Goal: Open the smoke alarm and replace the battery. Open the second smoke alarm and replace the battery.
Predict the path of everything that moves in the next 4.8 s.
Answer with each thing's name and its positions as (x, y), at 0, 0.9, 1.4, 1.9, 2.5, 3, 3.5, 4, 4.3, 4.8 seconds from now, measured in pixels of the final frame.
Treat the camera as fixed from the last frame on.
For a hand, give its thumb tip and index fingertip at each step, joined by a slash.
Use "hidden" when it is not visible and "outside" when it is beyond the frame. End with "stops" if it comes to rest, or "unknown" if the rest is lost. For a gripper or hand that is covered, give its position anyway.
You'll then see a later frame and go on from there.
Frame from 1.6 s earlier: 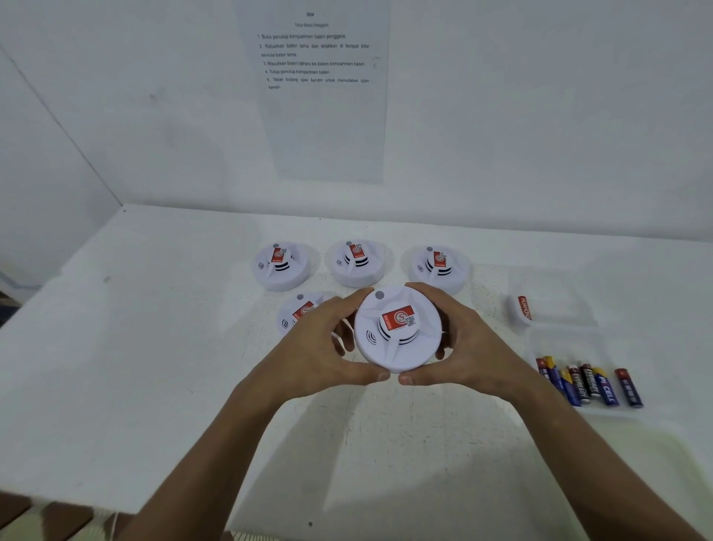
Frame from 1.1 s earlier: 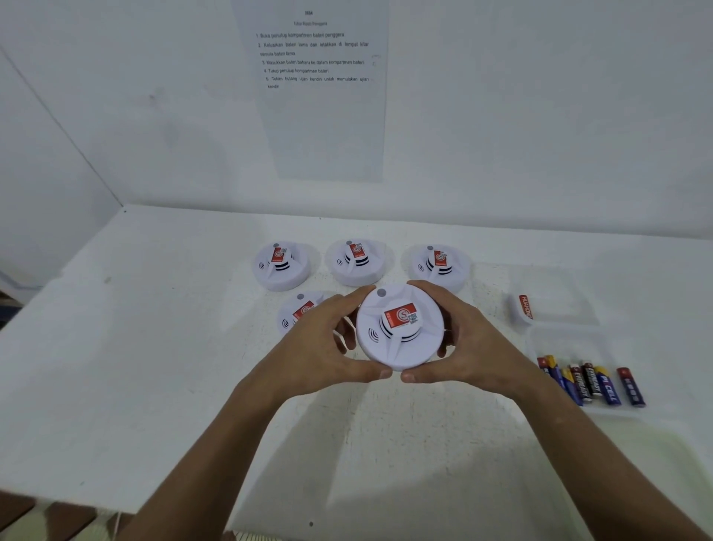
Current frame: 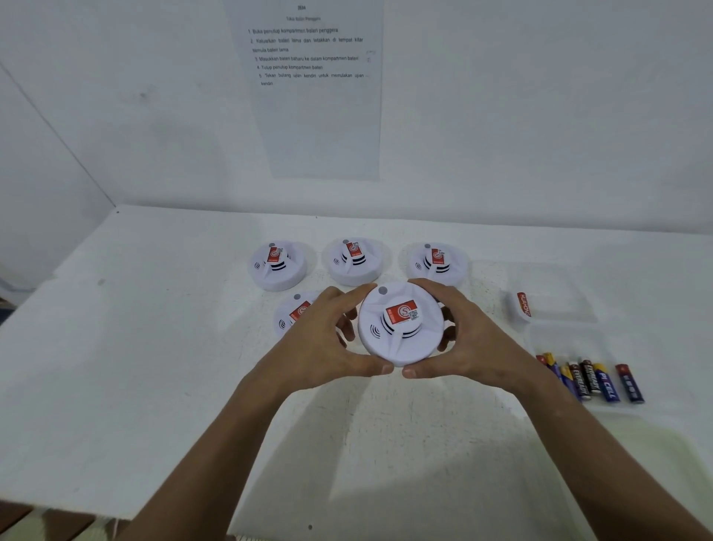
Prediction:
white round smoke alarm: (299, 312) (299, 312) (299, 312) (240, 330) (386, 319) outside outside outside outside outside
white plastic mounting plate: hidden hidden hidden hidden (380, 314) (518, 323) (555, 320) (599, 328) (610, 334) (531, 324)
left hand: (394, 358)/(386, 284) (397, 351)/(387, 303) (357, 327)/(337, 273) (301, 365)/(295, 322) (361, 326)/(364, 276) (496, 357)/(495, 291) (550, 360)/(523, 298) (608, 371)/(561, 311) (603, 375)/(561, 319) (534, 359)/(491, 326)
right hand: (402, 370)/(406, 284) (396, 360)/(403, 298) (368, 338)/(385, 272) (302, 356)/(314, 287) (395, 359)/(387, 274) (509, 387)/(501, 280) (536, 372)/(529, 281) (570, 374)/(567, 290) (576, 382)/(569, 300) (599, 384)/(579, 291)

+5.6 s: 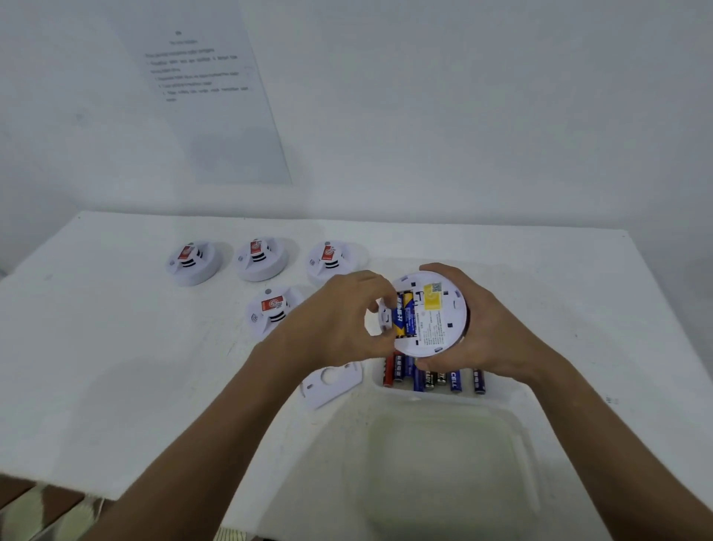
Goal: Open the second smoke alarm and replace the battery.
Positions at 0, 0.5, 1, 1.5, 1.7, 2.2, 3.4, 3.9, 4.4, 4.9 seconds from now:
white round smoke alarm: (424, 313) (445, 313) (464, 295) (497, 284) (497, 287) (495, 289) (478, 296) (483, 287) (521, 300) (536, 314)
blue and yellow AA battery: (399, 315) (423, 311) (439, 284) (421, 255) (416, 290) stops
blue and yellow AA battery: (410, 315) (431, 312) (448, 292) (483, 281) (484, 284) (481, 285) (461, 292) (460, 272) (418, 302) (422, 294)
left hand: (401, 333)/(397, 306) (425, 335)/(420, 301) (437, 309)/(442, 294) (413, 261)/(412, 253) (409, 277)/(418, 274) (408, 272)/(421, 262) (464, 311)/(460, 274) (463, 256)/(450, 248) (432, 286)/(421, 276) (471, 332)/(460, 319)
right hand: (418, 364)/(414, 276) (437, 357)/(434, 277) (449, 342)/(459, 266) (480, 330)/(493, 255) (480, 335)/(494, 258) (479, 338)/(491, 260) (462, 341)/(472, 260) (467, 330)/(478, 259) (502, 346)/(519, 269) (521, 361)/(532, 280)

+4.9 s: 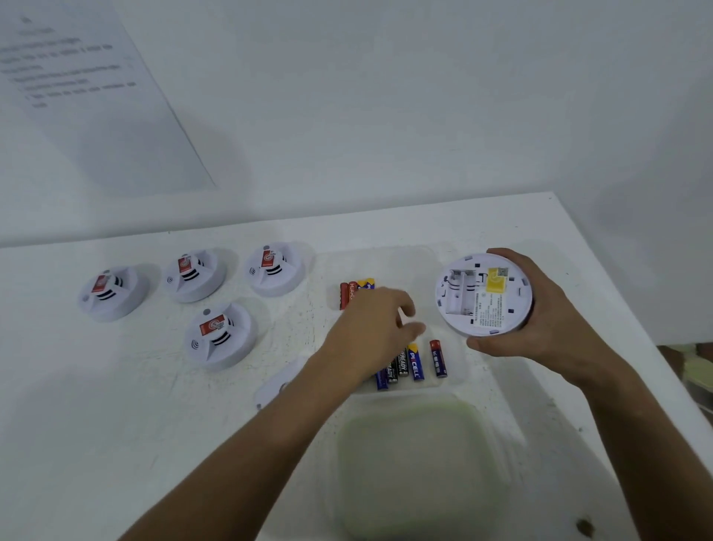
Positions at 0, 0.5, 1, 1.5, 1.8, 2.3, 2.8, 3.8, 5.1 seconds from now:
white round smoke alarm: (483, 294) (504, 311) (476, 321) (467, 323) (464, 321) (471, 327) (500, 312) (434, 315) (374, 342)
white plastic mounting plate: (278, 386) (278, 386) (278, 386) (278, 386) (278, 386) (278, 386) (278, 386) (278, 386) (271, 408)
dark blue AA battery with red top: (438, 358) (437, 360) (449, 297) (452, 324) (448, 322) (455, 330) (483, 312) (414, 317) (347, 354)
blue and yellow AA battery: (416, 361) (416, 361) (416, 361) (416, 361) (416, 361) (416, 361) (417, 361) (399, 317) (347, 343)
left hand: (425, 321)/(413, 308) (447, 362)/(435, 348) (453, 285)/(445, 277) (461, 354)/(450, 286) (456, 361)/(443, 298) (454, 373)/(448, 307) (424, 361)/(412, 335) (401, 319)/(397, 305) (297, 429)/(266, 373)
right hand: (475, 346)/(475, 259) (498, 369)/(497, 274) (467, 376)/(468, 277) (456, 377)/(456, 282) (456, 373)/(452, 282) (466, 374)/(460, 285) (492, 372)/(492, 275) (422, 370)/(424, 279) (379, 411)/(360, 304)

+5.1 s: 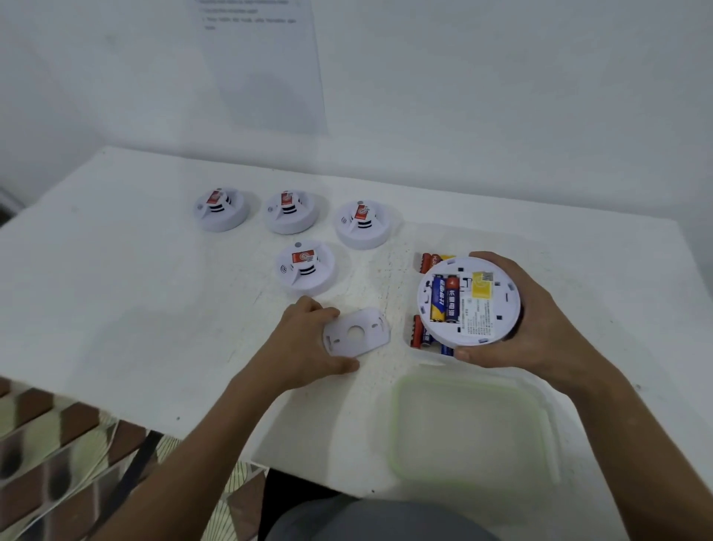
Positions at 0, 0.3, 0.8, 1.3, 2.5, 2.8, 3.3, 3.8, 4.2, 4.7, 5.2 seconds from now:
white round smoke alarm: (469, 301) (439, 301) (321, 282) (238, 262) (210, 251) (196, 261) (187, 262) (196, 266) (203, 261) (203, 264) (210, 260)
white plastic mounting plate: (356, 332) (344, 339) (290, 270) (190, 246) hidden hidden hidden hidden hidden hidden hidden
dark blue AA battery with red top: (451, 299) (421, 301) hidden hidden hidden hidden hidden hidden hidden hidden hidden
blue and yellow AA battery: (438, 298) (406, 301) hidden hidden hidden hidden hidden hidden hidden hidden hidden
left hand: (360, 365)/(339, 311) (350, 371)/(324, 346) (293, 312)/(292, 257) (205, 286)/(216, 223) (133, 291)/(160, 215) (142, 293)/(167, 219) (138, 295)/(166, 226) (150, 297)/(177, 230) (159, 291)/(185, 225) (161, 290)/(184, 223) (171, 288)/(194, 222)
right hand: (459, 362)/(462, 264) (431, 362)/(427, 264) (316, 333)/(309, 241) (219, 309)/(223, 224) (172, 290)/(196, 212) (172, 301)/(198, 225) (163, 298)/(182, 222) (177, 300)/(191, 225) (186, 297)/(195, 221) (194, 294)/(207, 225) (190, 295)/(211, 225)

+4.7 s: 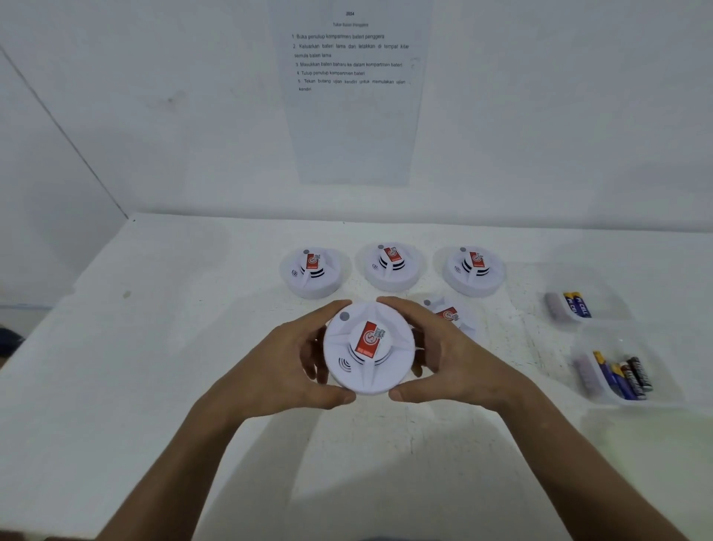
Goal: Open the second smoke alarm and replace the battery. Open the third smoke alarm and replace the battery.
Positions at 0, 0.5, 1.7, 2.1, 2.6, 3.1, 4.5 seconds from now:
white round smoke alarm: (369, 347) (368, 340) (363, 334) (360, 331) (355, 328) stops
left hand: (355, 391)/(368, 307) (361, 386)/(365, 303) (360, 379)/(353, 297) (356, 371)/(351, 300) (351, 365)/(346, 298) (349, 357)/(345, 295) (312, 302)/(302, 271)
right hand: (386, 387)/(376, 303) (377, 389)/(372, 302) (367, 379)/(369, 299) (363, 373)/(367, 295) (357, 367)/(363, 298) (352, 354)/(360, 310) (311, 304)/(324, 253)

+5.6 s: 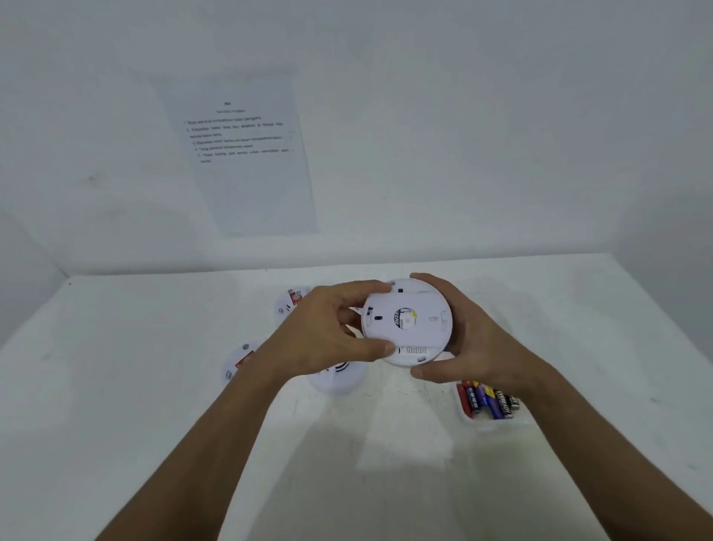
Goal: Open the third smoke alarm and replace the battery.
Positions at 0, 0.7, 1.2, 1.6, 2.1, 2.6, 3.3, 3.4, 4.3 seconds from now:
white round smoke alarm: (407, 321) (458, 353) (529, 350) (540, 361) (530, 357) (534, 350) (574, 321) (584, 321) (587, 322)
white plastic mounting plate: (405, 319) (447, 346) (411, 412) (432, 412) stops
black and silver AA battery: hidden hidden (490, 347) (498, 360) (490, 358) (496, 353) (525, 305) (495, 289) (476, 329)
left hand: (391, 350)/(392, 290) (453, 380)/(422, 327) (417, 445)/(388, 407) (454, 402)/(434, 364) (505, 382)/(492, 335) (503, 367)/(504, 332) (515, 300)/(510, 298) (490, 285)/(488, 280) (477, 308)/(470, 308)
right hand: (414, 376)/(407, 283) (436, 397)/(437, 317) (512, 403)/(509, 317) (530, 413)/(514, 326) (513, 403)/(503, 321) (519, 393)/(508, 321) (549, 367)/(556, 296) (559, 368)/(567, 298) (564, 370)/(568, 299)

